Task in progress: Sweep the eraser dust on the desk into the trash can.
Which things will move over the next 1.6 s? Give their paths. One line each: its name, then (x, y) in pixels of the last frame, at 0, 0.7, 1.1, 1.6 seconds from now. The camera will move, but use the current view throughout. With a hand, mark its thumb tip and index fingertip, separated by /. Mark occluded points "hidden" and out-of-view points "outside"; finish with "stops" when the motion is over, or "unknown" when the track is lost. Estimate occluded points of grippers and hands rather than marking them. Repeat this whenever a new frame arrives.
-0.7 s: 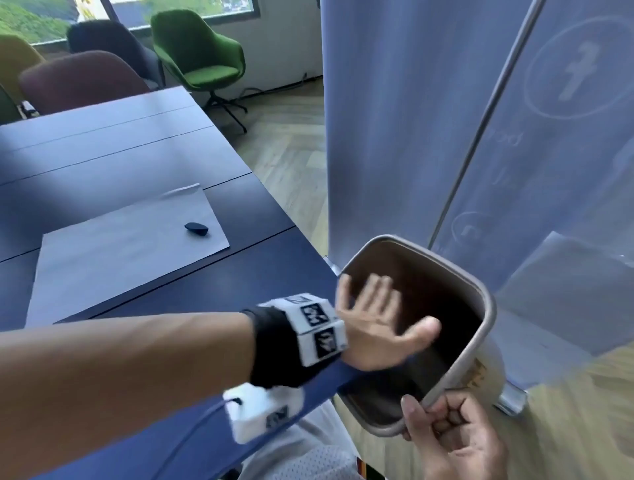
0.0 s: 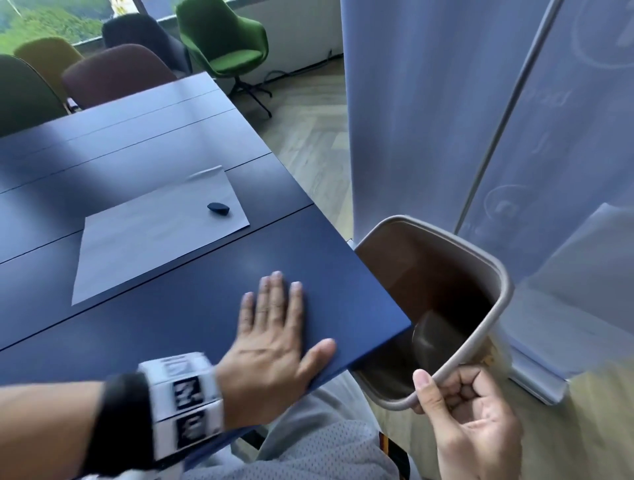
brown plastic trash can: (432, 311) (428, 308) (430, 308) (422, 326)
left hand: (337, 335)/(301, 278) (409, 357)/(358, 296) (424, 215)/(416, 243) (299, 300)/(277, 233)
right hand: (415, 380)/(433, 389) (405, 364)/(426, 379) (424, 349)/(432, 360) (428, 369)/(428, 366)

